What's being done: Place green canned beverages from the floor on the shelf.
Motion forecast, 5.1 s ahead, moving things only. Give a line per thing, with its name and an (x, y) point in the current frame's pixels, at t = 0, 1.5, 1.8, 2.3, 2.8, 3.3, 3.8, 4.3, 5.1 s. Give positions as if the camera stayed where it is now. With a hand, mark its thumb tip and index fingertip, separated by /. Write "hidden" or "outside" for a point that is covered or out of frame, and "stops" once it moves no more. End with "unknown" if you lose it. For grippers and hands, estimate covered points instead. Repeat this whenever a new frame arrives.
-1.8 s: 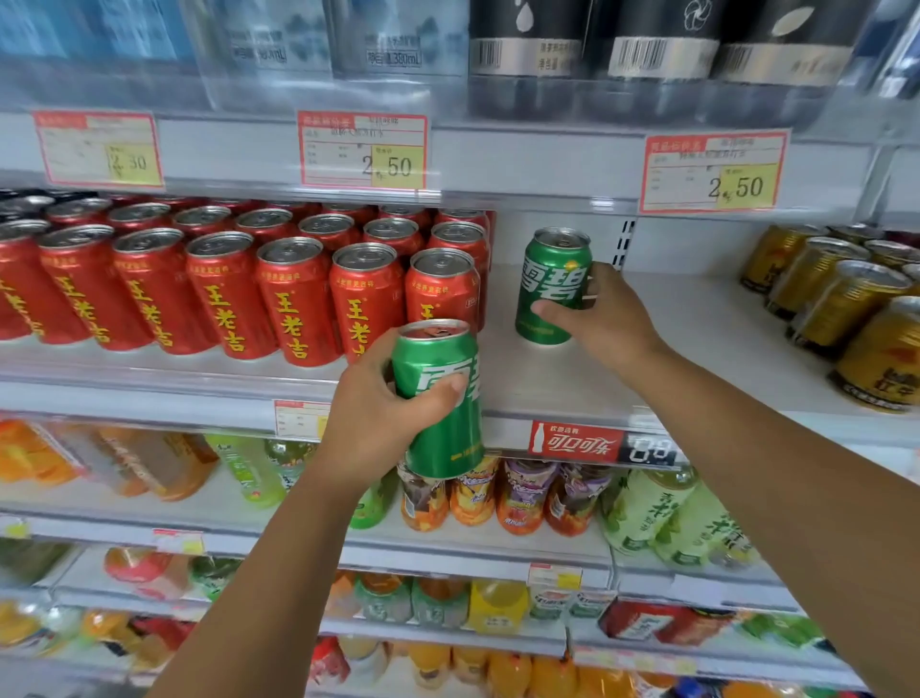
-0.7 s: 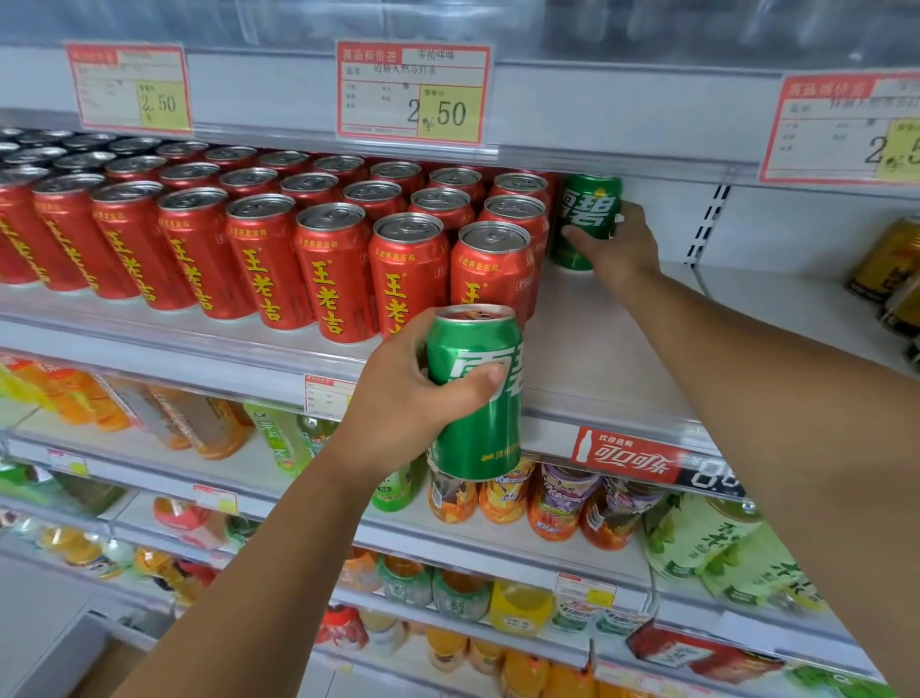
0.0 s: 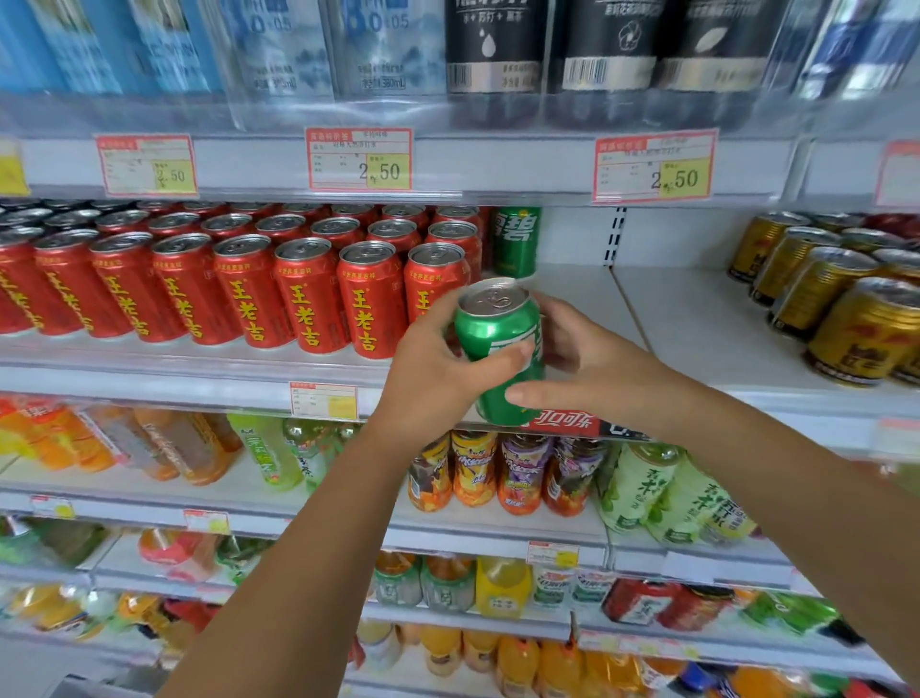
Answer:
green Sprite can: (502, 353) (511, 256) (508, 254) (531, 254) stops
green Sprite can: hidden hidden hidden hidden outside outside outside outside (864, 495)
green Sprite can: hidden hidden hidden outside outside outside outside outside (708, 462)
left hand: (525, 351)/(507, 292) (480, 402)/(460, 369) (480, 404)/(458, 370) (622, 486)/(629, 461) outside outside outside outside (746, 518)/(711, 402)
right hand: (503, 398)/(505, 294) (494, 283)/(532, 249) (490, 278)/(531, 245) (676, 349)/(685, 318) outside outside outside outside (827, 514)/outside

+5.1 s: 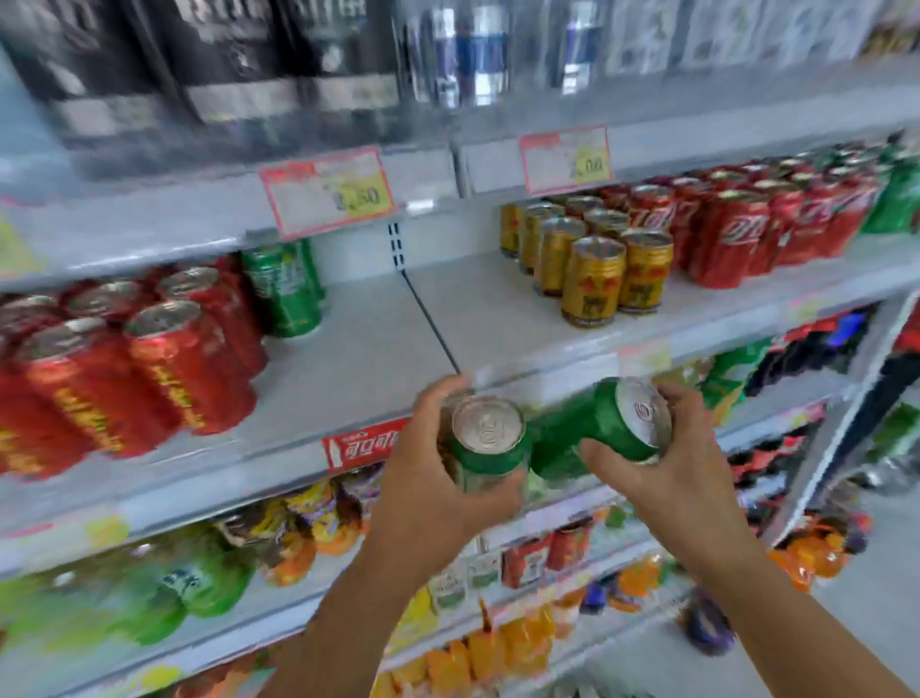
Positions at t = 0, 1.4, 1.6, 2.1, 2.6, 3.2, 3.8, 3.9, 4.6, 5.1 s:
green Sprite can: (599, 427) (288, 315) (282, 313) (273, 287) stops
green Sprite can: (487, 445) (206, 455) (207, 457) (206, 439) (291, 345) (287, 351) (274, 341) stops
left hand: (525, 484)/(477, 389) (206, 430)/(190, 392) (207, 431)/(192, 393) (205, 419)/(180, 377) (225, 427)/(208, 391) (259, 463)/(233, 437) (278, 463)/(258, 436) (365, 491)/(362, 468) outside outside
right hand: (586, 451)/(634, 399) (273, 340)/(312, 288) (265, 338)/(307, 285) (280, 378)/(284, 317) (252, 393)/(298, 310) (276, 396)/(302, 324) (319, 361)/(347, 306) (414, 379)/(427, 345) outside outside

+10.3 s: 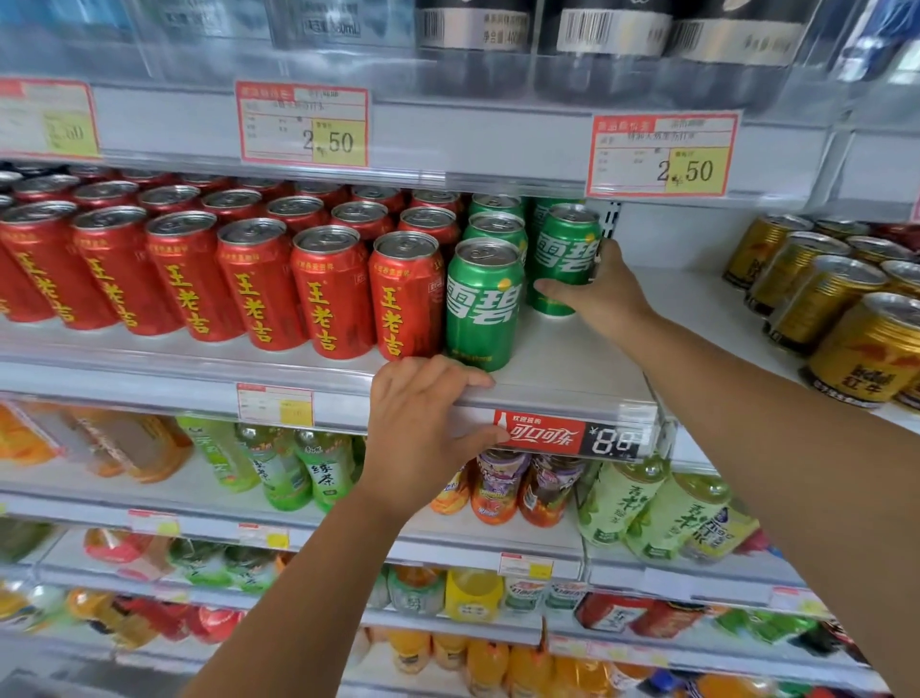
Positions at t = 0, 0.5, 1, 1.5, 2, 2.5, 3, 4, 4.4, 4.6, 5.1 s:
green Sprite can: outside outside outside outside outside outside outside (768, 429) (603, 321) (586, 312) (565, 291)
green Sprite can: outside outside outside outside outside outside outside (545, 439) (420, 396) (420, 391) (418, 387)
left hand: (511, 429)/(487, 381) (509, 426)/(486, 380) (668, 598)/(690, 561) outside outside outside outside (573, 440)/(549, 371) (445, 384)/(431, 337) (442, 367)/(424, 328) (436, 356)/(424, 323)
right hand: (537, 284)/(580, 246) (521, 274)/(568, 239) (799, 464)/(812, 435) outside outside outside outside (740, 428)/(824, 386) (576, 309)/(626, 265) (558, 300)/(605, 254) (541, 319)/(592, 279)

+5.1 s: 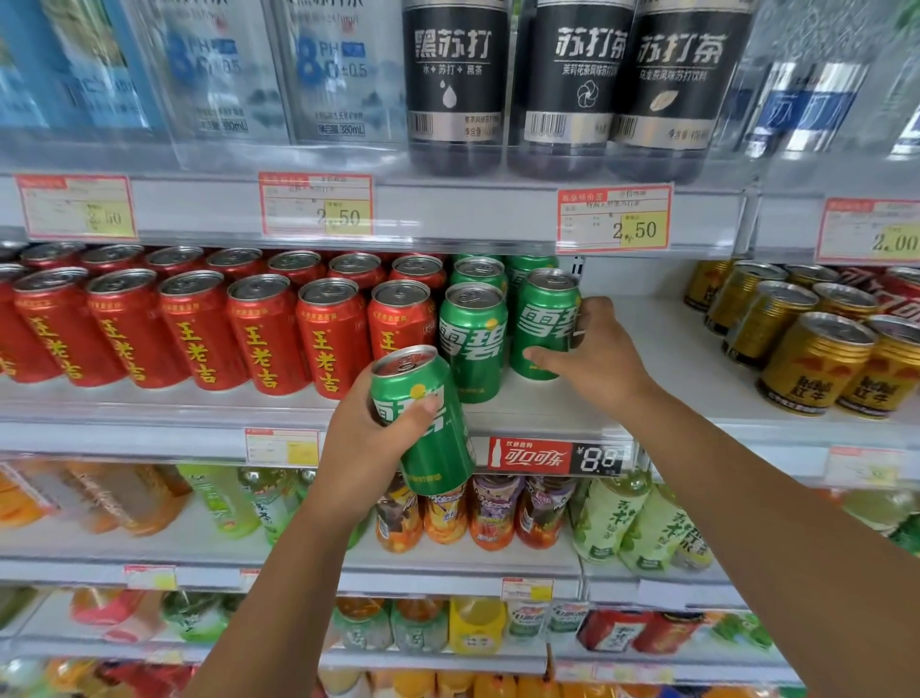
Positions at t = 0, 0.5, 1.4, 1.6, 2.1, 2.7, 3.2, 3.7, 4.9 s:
green Sprite can: (545, 324) (536, 313) (537, 282) (537, 282) (537, 282) (537, 282) hidden hidden hidden
green Sprite can: (423, 420) (429, 428) (572, 351) (550, 349) (538, 346) (552, 346) hidden hidden hidden
green Sprite can: outside outside outside outside outside outside outside outside (741, 684)
left hand: (437, 392)/(423, 362) (449, 404)/(433, 367) (497, 443)/(471, 403) (499, 455)/(470, 411) (498, 453)/(469, 408) (658, 583)/(657, 557) outside outside outside/(751, 660)
right hand: (526, 350)/(568, 312) (517, 342)/(560, 304) (539, 383)/(580, 327) (522, 383)/(561, 320) (515, 376)/(560, 325) (773, 511)/(774, 498) outside outside outside

